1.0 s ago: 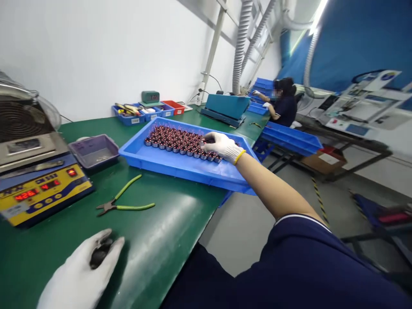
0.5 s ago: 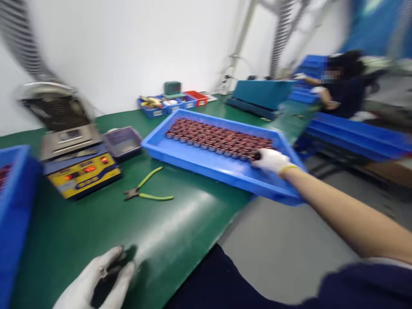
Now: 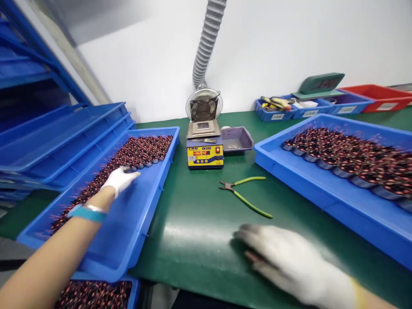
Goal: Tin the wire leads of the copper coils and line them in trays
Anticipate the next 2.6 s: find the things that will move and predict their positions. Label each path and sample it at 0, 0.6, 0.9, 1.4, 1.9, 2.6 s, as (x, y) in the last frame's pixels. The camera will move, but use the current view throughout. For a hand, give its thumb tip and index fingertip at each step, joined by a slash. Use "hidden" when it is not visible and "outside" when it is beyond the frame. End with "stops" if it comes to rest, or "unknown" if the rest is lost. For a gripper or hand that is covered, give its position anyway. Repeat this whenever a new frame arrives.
copper coil with wire leads: hidden (130, 158) (207, 206) (213, 201) (215, 183) (195, 107)
left hand: (142, 168)/(135, 169) (145, 153)/(140, 154) (215, 209)/(198, 193) (212, 185)/(206, 195) (177, 172)/(187, 186) (225, 201)/(219, 195)
right hand: (244, 258)/(228, 246) (197, 233)/(189, 213) (203, 218)/(206, 188) (206, 211)/(204, 187) (210, 189)/(214, 169) (195, 109)/(202, 107)

